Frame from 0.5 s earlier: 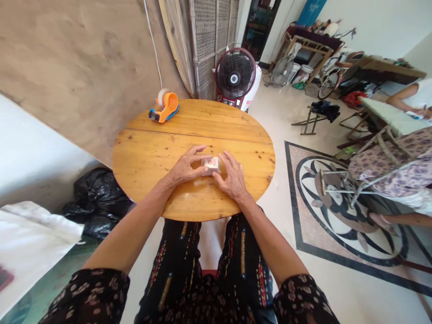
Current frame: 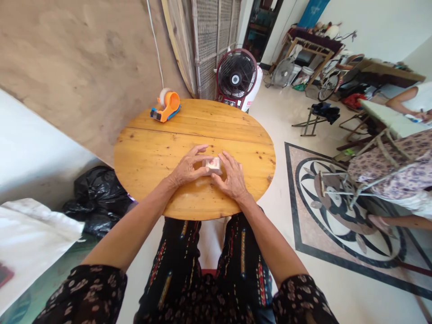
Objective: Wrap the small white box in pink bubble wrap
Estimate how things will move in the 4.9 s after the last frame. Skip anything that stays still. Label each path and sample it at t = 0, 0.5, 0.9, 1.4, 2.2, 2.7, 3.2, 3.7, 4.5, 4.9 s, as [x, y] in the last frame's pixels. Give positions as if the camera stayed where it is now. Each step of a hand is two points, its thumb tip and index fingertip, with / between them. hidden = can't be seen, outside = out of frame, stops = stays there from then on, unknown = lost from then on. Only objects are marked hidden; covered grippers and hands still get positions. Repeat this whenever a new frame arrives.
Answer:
small white box: [212, 166] [212, 166] [213, 165] [214, 169] [212, 166] [213, 159] [213, 157] stops
pink bubble wrap sheet: [211, 167] [212, 167] [213, 166] [214, 168] [212, 166] [213, 159] [213, 158] stops
left hand: [209, 169]/[214, 159] [207, 162]/[207, 151] [208, 163]/[208, 153] [211, 173]/[214, 150] [215, 178]/[215, 159] [207, 164]/[212, 151] [209, 164]/[209, 150] [209, 164]/[207, 147] [212, 165]/[206, 147] [213, 166]/[202, 143]
right hand: [214, 175]/[217, 155] [215, 175]/[220, 154] [212, 174]/[224, 151] [216, 175]/[219, 155] [220, 173]/[219, 161] [217, 175]/[225, 154] [222, 174]/[228, 152] [213, 159]/[215, 145] [212, 163]/[217, 147] [212, 165]/[217, 147]

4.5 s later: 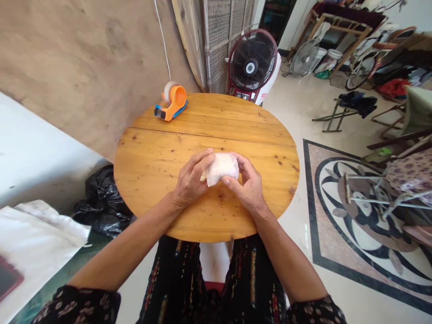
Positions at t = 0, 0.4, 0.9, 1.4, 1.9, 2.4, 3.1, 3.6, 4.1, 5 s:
small white box: [222, 167] [219, 167] [219, 169] [220, 169] [224, 171] [223, 173] [222, 175] [221, 182] [223, 189] [217, 185]
pink bubble wrap sheet: [222, 168] [219, 168] [219, 170] [220, 169] [224, 171] [223, 171] [222, 172] [222, 180] [225, 188] [218, 182]
left hand: [222, 178]/[215, 158] [223, 180]/[210, 153] [220, 176]/[212, 153] [220, 177]/[218, 154] [225, 184]/[225, 171] [222, 173]/[223, 166] [222, 178]/[221, 166] [222, 184]/[221, 176] [228, 186]/[222, 184] [219, 190]/[214, 177]
right hand: [223, 179]/[230, 155] [222, 181]/[230, 156] [222, 181]/[230, 158] [233, 173]/[231, 162] [236, 166]/[229, 162] [232, 168]/[224, 167] [227, 172]/[222, 165] [249, 209]/[244, 196] [328, 260]/[323, 250] [283, 236]/[280, 232]

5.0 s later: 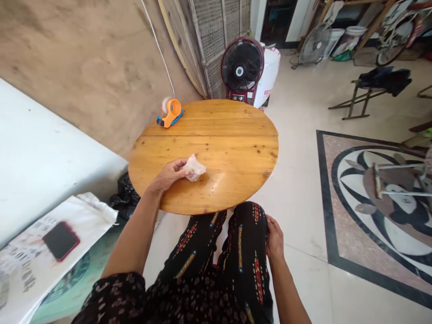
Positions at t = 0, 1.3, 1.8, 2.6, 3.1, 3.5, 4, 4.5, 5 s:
left hand: [192, 172]/[193, 165] [186, 172]/[189, 162] stops
right hand: [265, 219]/[265, 216] [250, 225]/[251, 221] [251, 228]/[251, 224] [253, 228]/[254, 225] [225, 218]/[223, 211] [213, 209]/[210, 202] [210, 208]/[207, 203] stops

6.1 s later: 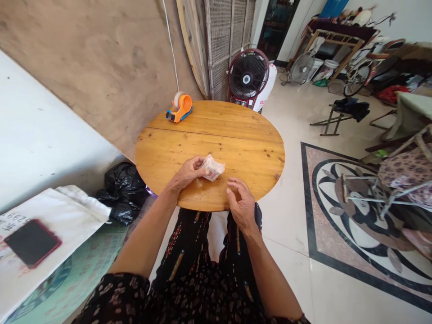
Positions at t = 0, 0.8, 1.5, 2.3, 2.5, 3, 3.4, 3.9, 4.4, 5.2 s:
left hand: [210, 173]/[209, 164] [211, 173]/[211, 165] [213, 174]/[212, 167] [215, 179]/[214, 168] [215, 178]/[213, 169] [214, 178]/[212, 170] [212, 181]/[215, 165] [210, 178]/[214, 154] [211, 179]/[214, 154] [204, 179]/[213, 161]
right hand: [230, 190]/[227, 186] [217, 177]/[219, 166] [216, 179]/[225, 162] [220, 178]/[227, 163] [220, 178]/[221, 168] [217, 174]/[215, 174] [224, 169]/[221, 170] [227, 164]/[225, 165] [225, 156]/[225, 159] [227, 137]/[229, 141]

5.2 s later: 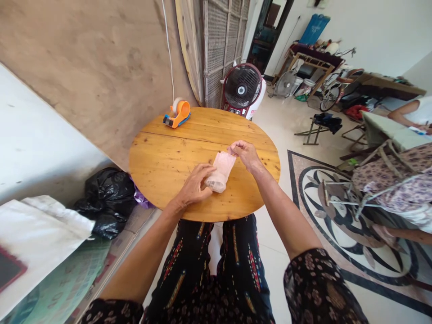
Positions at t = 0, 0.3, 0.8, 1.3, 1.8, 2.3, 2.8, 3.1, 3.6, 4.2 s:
small white box: [216, 183] [217, 183] [219, 178] [219, 178] [220, 177] stops
pink bubble wrap sheet: [220, 172] [220, 171] [221, 165] [221, 164] [222, 166] [228, 171] [225, 170] [226, 164] [227, 164] [221, 164]
left hand: [208, 188]/[218, 169] [211, 191]/[219, 166] [219, 189]/[220, 175] [220, 191]/[222, 174] [219, 190]/[220, 168] [211, 173]/[215, 168] [223, 151]/[221, 153] [213, 146]/[211, 151] [214, 161]/[210, 163] [210, 159]/[207, 156]
right hand: [231, 146]/[232, 150] [232, 142]/[233, 145] [230, 138]/[231, 141] [232, 143]/[227, 143] [231, 158]/[234, 163] [242, 166]/[241, 167] [235, 153]/[236, 155] [245, 149]/[246, 159] [242, 150]/[243, 158] [241, 152]/[241, 160]

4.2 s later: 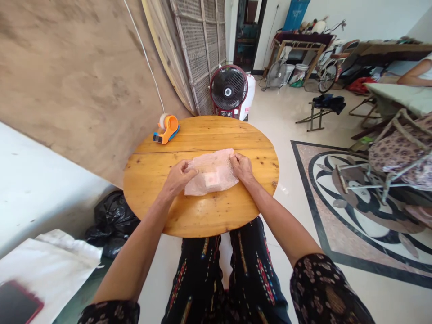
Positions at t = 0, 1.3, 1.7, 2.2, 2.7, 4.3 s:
small white box: [213, 181] [213, 181] [213, 181] [210, 181] [232, 177] [250, 155]
pink bubble wrap sheet: [211, 173] [205, 192] [202, 184] [203, 183] [209, 191] [194, 193]
left hand: [197, 170]/[196, 168] [192, 163]/[190, 170] [189, 162]/[181, 173] [190, 163]/[187, 172] [190, 166]/[182, 174] unknown
right hand: [231, 156]/[233, 164] [204, 241]/[207, 234] [211, 196]/[206, 195] [212, 189]/[207, 175] [231, 181]/[231, 169] [201, 200]/[195, 192]

